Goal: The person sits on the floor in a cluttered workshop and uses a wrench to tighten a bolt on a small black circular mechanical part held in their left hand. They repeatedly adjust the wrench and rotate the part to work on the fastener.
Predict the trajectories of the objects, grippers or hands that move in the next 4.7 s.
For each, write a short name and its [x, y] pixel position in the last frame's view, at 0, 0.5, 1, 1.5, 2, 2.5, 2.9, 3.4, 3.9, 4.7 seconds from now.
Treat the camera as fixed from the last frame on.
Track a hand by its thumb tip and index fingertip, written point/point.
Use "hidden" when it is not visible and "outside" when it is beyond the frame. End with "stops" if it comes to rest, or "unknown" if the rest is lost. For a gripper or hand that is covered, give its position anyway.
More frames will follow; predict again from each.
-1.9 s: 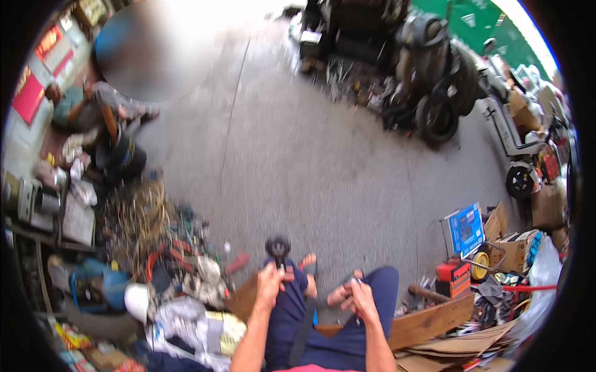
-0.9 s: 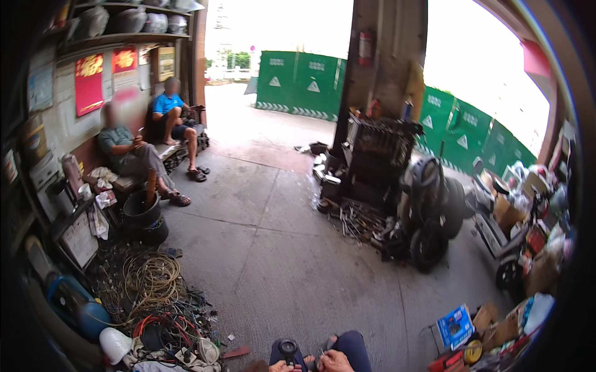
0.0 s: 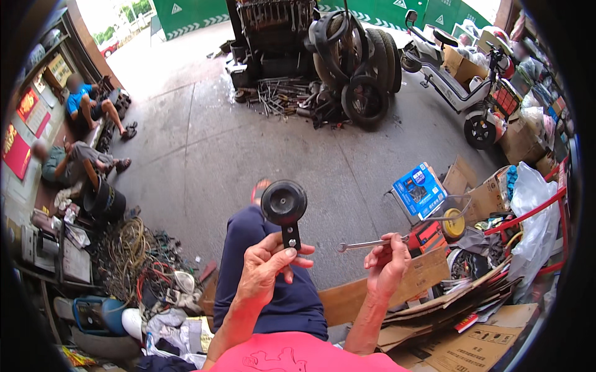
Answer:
round black horn with bracket: [284, 203] [273, 233] [230, 229] [206, 234] [209, 238] [210, 233] [213, 236] [222, 244] [252, 266] [217, 276]
long silver combination wrench: [372, 244] [323, 264] [274, 257] [222, 282] [226, 285] [230, 285] [226, 286] [241, 285] [266, 291] [254, 296]
left hand: [292, 249]/[298, 239] [275, 286]/[285, 268] [232, 274]/[244, 262] [212, 277]/[217, 265] [214, 280]/[219, 268] [214, 274]/[219, 261] [216, 276]/[221, 263] [223, 281]/[228, 269] [244, 294]/[252, 292] [233, 294]/[233, 282]
right hand: [399, 236]/[385, 240] [356, 245]/[339, 250] [295, 242]/[284, 245] [220, 280]/[204, 265] [223, 283]/[211, 268] [226, 281]/[214, 268] [219, 282]/[209, 268] [230, 290]/[216, 274] [251, 299]/[252, 291] [242, 301]/[236, 291]

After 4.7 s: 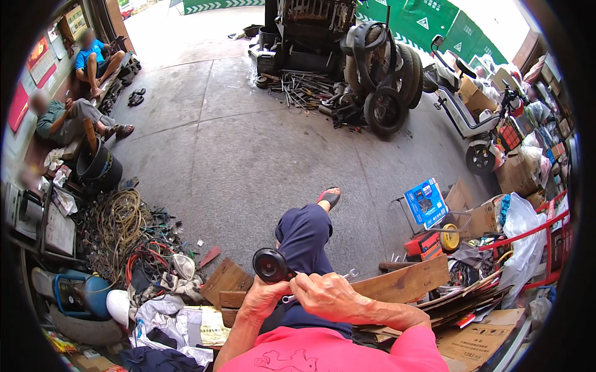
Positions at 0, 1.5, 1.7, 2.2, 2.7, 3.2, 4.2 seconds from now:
round black horn with bracket: [270, 265] [272, 255] [272, 260] [311, 267] [300, 191] [258, 81] [305, 9]
long silver combination wrench: [320, 286] [364, 274] [370, 275] [366, 255] [373, 183] [362, 51] [361, 11]
left hand: [289, 285]/[288, 272] [282, 289]/[287, 273] [284, 294]/[289, 276] [308, 302]/[314, 287] [308, 207]/[309, 204] [270, 93]/[267, 92] [314, 10]/[313, 13]
right hand: [304, 292]/[300, 282] [380, 243]/[356, 239] [398, 243]/[375, 237] [386, 245]/[363, 246] [371, 184]/[364, 184] [368, 45]/[357, 48] [357, 10]/[357, 13]

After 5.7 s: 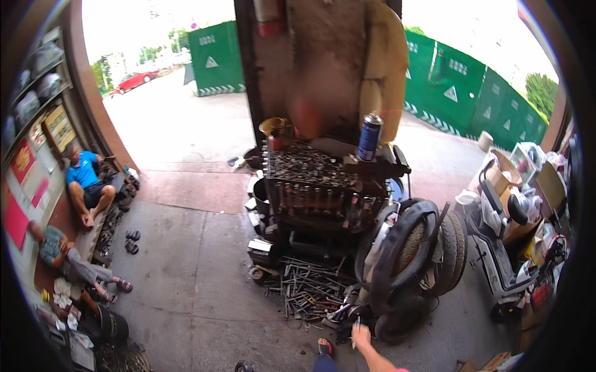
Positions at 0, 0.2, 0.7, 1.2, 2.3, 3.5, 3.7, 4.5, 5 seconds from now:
round black horn with bracket: [244, 367] outside outside hidden outside hidden hidden outside outside
long silver combination wrench: [357, 327] outside outside hidden hidden hidden hidden outside outside
small silver wrench: hidden hidden outside hidden hidden hidden hidden outside [384, 268]
right hand: [354, 326]/[354, 333] outside outside unknown

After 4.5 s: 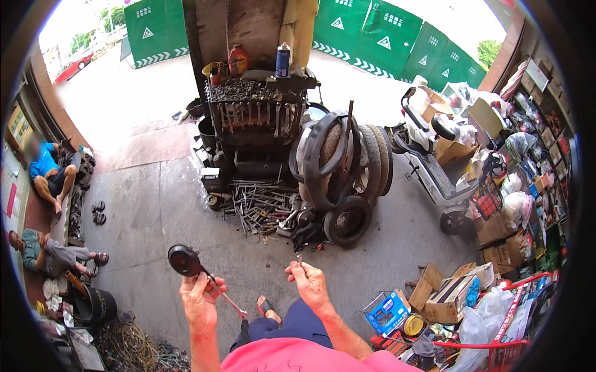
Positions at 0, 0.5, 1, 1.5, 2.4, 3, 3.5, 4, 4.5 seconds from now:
round black horn with bracket: [184, 260] [177, 241] [208, 178] [208, 178] [325, 360] outside outside outside outside
long silver combination wrench: [226, 298] [216, 257] [242, 189] [231, 177] [339, 320] outside outside outside outside
small silver wrench: [301, 267] [309, 150] [308, 119] [315, 122] [282, 240] [267, 312] [239, 363] outside outside
shiny combination wrench: hidden hidden hidden hidden [287, 235] [264, 306] [244, 363] outside outside
left hand: [203, 274]/[201, 270] [196, 246]/[195, 244] [226, 180]/[224, 182] [224, 175]/[228, 176] [330, 344]/[330, 344] outside outside outside outside
right hand: [294, 264]/[288, 271] [303, 149]/[304, 153] [304, 117]/[309, 117] [311, 121]/[315, 124] [267, 236]/[270, 237] [259, 316]/[268, 321] [231, 361]/[236, 368] [292, 367]/outside outside

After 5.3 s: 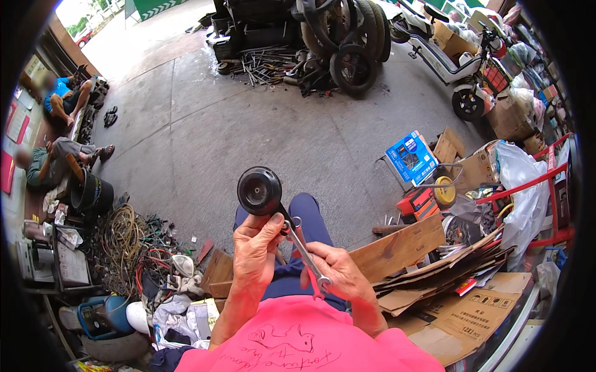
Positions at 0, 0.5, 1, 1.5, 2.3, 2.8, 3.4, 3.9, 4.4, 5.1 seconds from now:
round black horn with bracket: [260, 191] [238, 224] [232, 215] [243, 194] [236, 205] [232, 204] [257, 197] [252, 195] [259, 192] [224, 203]
long silver combination wrench: [306, 258] [264, 295] [270, 286] [268, 262] [269, 265] [274, 266] [285, 256] [282, 255] [286, 251] [281, 250]
small silver wrench: [315, 284] [293, 318] [284, 304] [290, 287] [294, 262] [294, 269] [355, 255] [363, 266] [351, 269] [351, 269]
shiny combination wrench: [304, 249] [280, 281] [276, 271] [275, 255] [281, 254] [282, 259] [281, 260] [279, 263] [279, 257] [263, 263]
left hand: [277, 219]/[277, 209] [247, 249]/[261, 237] [249, 239]/[258, 227] [248, 219]/[261, 210] [246, 224]/[259, 215] [247, 226]/[258, 214] [266, 218]/[263, 206] [261, 217]/[260, 205] [266, 215]/[262, 201] [242, 231]/[248, 212]
right hand: [309, 255]/[297, 255] [282, 295]/[277, 290] [277, 285]/[273, 271] [275, 263]/[273, 259] [290, 271]/[286, 264] [294, 273]/[288, 267] [354, 257]/[357, 262] [358, 269]/[357, 276] [294, 240]/[287, 241] [276, 245]/[278, 247]

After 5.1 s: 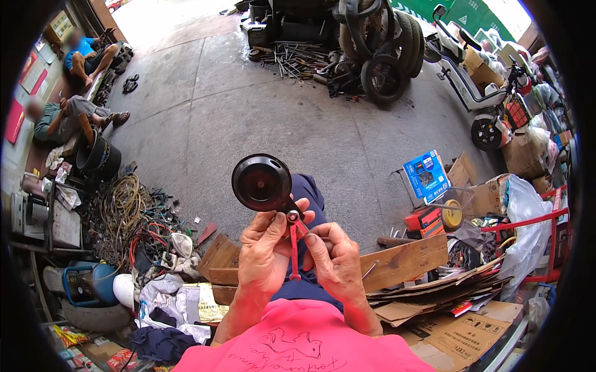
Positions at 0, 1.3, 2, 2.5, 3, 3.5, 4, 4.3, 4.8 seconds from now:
round black horn with bracket: [262, 183] [288, 191] [293, 197] [294, 198] [296, 199] [303, 201] [300, 205] [314, 207] [338, 224]
long silver combination wrench: [312, 242] [315, 252] [330, 240] [306, 256] [325, 245] [328, 244] [317, 257] [332, 235] [349, 240]
shiny combination wrench: [294, 253] [292, 259] [291, 266] [291, 264] [291, 265] [291, 264] [293, 268] [291, 267] hidden
left hand: [277, 216]/[286, 197] [294, 232]/[293, 207] [294, 233]/[297, 210] [289, 228]/[290, 210] [292, 233]/[291, 212] [296, 234]/[295, 212] [290, 232]/[291, 214] [296, 238]/[299, 217] [297, 245]/[291, 216]
right hand: [309, 236]/[308, 239] [313, 248]/[309, 254] [326, 238]/[328, 237] [305, 252]/[299, 260] [321, 245]/[321, 244] [325, 241]/[322, 234] [312, 256]/[314, 254] [313, 240]/[319, 229] [314, 243]/[314, 232]

